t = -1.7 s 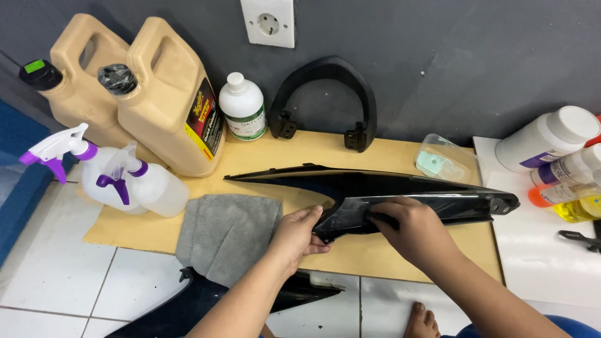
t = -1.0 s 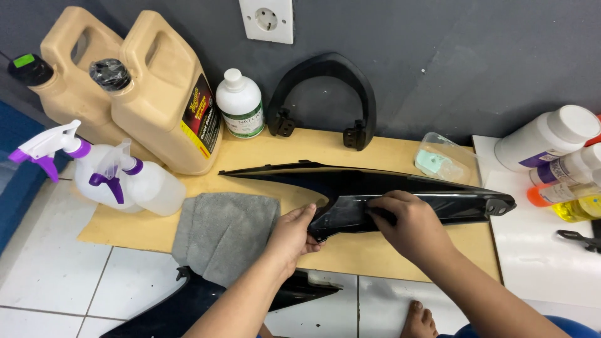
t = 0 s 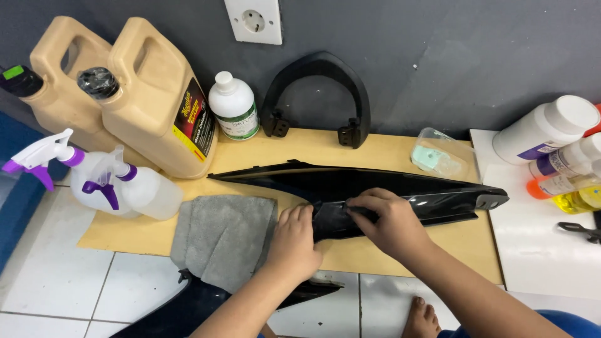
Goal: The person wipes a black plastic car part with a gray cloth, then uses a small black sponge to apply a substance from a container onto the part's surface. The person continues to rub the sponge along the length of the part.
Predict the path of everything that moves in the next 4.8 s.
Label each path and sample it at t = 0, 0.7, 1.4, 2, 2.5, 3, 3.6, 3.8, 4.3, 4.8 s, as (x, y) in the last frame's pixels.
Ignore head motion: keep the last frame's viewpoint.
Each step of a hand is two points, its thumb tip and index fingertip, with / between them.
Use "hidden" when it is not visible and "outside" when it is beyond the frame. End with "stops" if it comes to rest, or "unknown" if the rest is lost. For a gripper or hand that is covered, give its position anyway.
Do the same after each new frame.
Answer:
small black sponge: (362, 214) (362, 223) (348, 230) (357, 225) (372, 227) (384, 210) (375, 221) (389, 213) (377, 217) (387, 218)
left hand: (312, 244)/(311, 207) (328, 244)/(315, 214) (326, 242)/(316, 209) (332, 238)/(319, 209) (328, 239)/(316, 209) (333, 238)/(314, 207) (333, 241)/(315, 208) (330, 242)/(315, 208) (323, 243)/(317, 221) (323, 243)/(314, 208)
right hand: (351, 214)/(348, 203) (351, 223)/(347, 215) (349, 229)/(337, 224) (356, 227)/(347, 219) (368, 231)/(362, 219) (380, 215)/(376, 204) (370, 224)/(364, 213) (385, 216)/(378, 204) (369, 217)/(364, 210) (383, 222)/(378, 209)

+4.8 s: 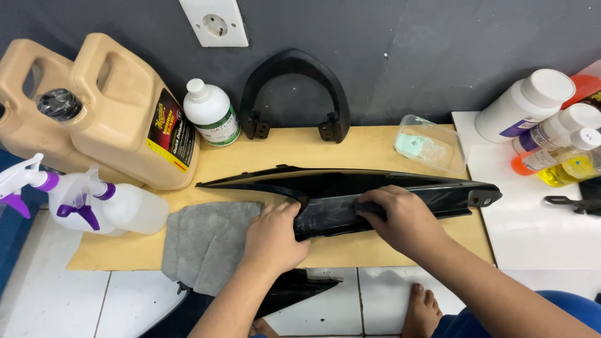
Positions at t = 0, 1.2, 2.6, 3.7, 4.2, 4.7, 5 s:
small black sponge: (372, 209) (386, 218) (387, 207) (387, 218) (395, 208) (396, 212) (394, 204)
left hand: (310, 240)/(298, 206) (313, 242)/(301, 214) (306, 238)/(293, 213) (296, 239)/(291, 212) (305, 236)/(290, 217) (299, 235)/(289, 213) (300, 235)/(291, 214)
right hand: (368, 214)/(362, 201) (376, 219)/(373, 213) (377, 206)/(373, 197) (376, 218)/(371, 212) (384, 208)/(380, 201) (386, 213)/(382, 207) (385, 205)/(380, 198)

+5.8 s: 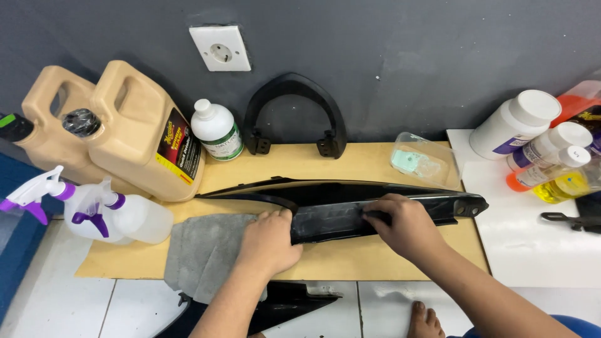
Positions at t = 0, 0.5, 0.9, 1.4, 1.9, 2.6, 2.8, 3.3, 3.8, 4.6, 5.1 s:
long glossy black plastic panel: (340, 205) (339, 205) (339, 206) (336, 203) (336, 204) (338, 206) (342, 203) (345, 196) (346, 185) (351, 188) (350, 192)
small black sponge: (378, 217) (366, 218) (355, 216) (351, 215) (345, 230) (364, 220) (358, 223) (372, 209) (374, 208) (378, 195) (381, 203)
left hand: (304, 242)/(288, 224) (302, 245)/(290, 226) (302, 248)/(289, 225) (302, 242)/(292, 222) (300, 244)/(291, 221) (301, 248)/(289, 224) (297, 244)/(290, 219) (291, 227)/(289, 204) (290, 215)/(289, 192) (314, 225)/(309, 208) (343, 207)/(331, 203)
right hand: (370, 219)/(365, 210) (359, 221)/(351, 213) (344, 217)/(339, 212) (345, 216)/(338, 209) (338, 233)/(331, 225) (358, 222)/(353, 212) (352, 225)/(345, 215) (367, 213)/(364, 204) (367, 209)/(364, 199) (372, 196)/(369, 186) (370, 202)/(369, 196)

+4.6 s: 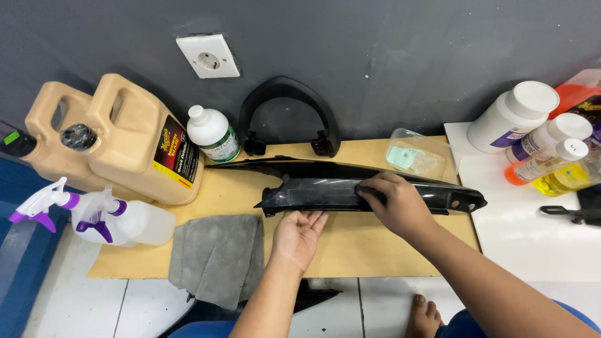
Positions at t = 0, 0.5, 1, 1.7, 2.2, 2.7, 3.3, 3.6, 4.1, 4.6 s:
small black sponge: (371, 193) (373, 201) (373, 213) (384, 210) (377, 219) (368, 218) (383, 218) (369, 215) (386, 205) (376, 220)
left hand: (310, 223)/(306, 207) (335, 206)/(324, 203) (330, 212)/(319, 195) (327, 215)/(320, 201) (329, 214)/(324, 203) (330, 213)/(330, 202) (329, 216)/(323, 207) (329, 215)/(325, 204) (328, 218)/(321, 219) (326, 219)/(317, 211)
right hand: (365, 194)/(361, 184) (362, 201)/(361, 195) (365, 213)/(362, 204) (374, 209)/(372, 200) (366, 218)/(364, 211) (359, 218)/(355, 213) (375, 219)/(371, 212) (361, 213)/(360, 207) (377, 204)/(375, 199) (367, 219)/(365, 217)

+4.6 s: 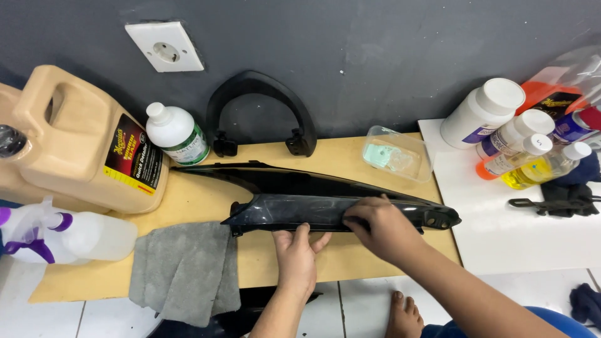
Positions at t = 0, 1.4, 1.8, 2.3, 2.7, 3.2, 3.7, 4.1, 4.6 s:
small black sponge: (357, 223) (362, 202) (377, 212) (383, 223) (382, 216) (369, 218) (383, 212) (386, 216) (389, 222)
right hand: (348, 222)/(346, 220) (351, 200)/(350, 194) (365, 211)/(364, 205) (370, 222)/(369, 215) (373, 217)/(370, 212) (358, 219)/(358, 212) (374, 211)/(374, 204) (377, 214)/(377, 208) (378, 222)/(382, 220)

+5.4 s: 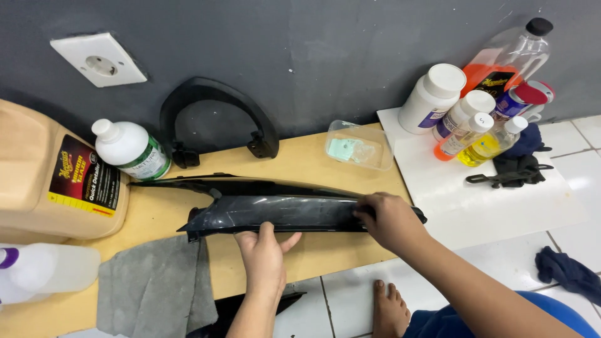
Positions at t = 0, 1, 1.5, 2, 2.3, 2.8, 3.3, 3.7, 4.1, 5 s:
small black sponge: (365, 212) (352, 218) (357, 213) (361, 217) (363, 208) (367, 213) (355, 208) (355, 201) (342, 194) (361, 229)
left hand: (268, 228)/(259, 234) (269, 226)/(260, 231) (268, 226)/(260, 228) (268, 227)/(259, 231) (268, 228)/(258, 232) (271, 228)/(254, 212) (304, 226)/(301, 232) (303, 226)/(292, 235) (303, 226)/(291, 224) (300, 226)/(294, 229)
right hand: (359, 213)/(359, 208) (342, 218)/(341, 215) (350, 213)/(348, 208) (356, 220)/(354, 218) (355, 208)/(355, 204) (357, 214)/(356, 210) (347, 208)/(348, 204) (349, 203)/(346, 203) (334, 196)/(334, 195) (351, 229)/(348, 228)

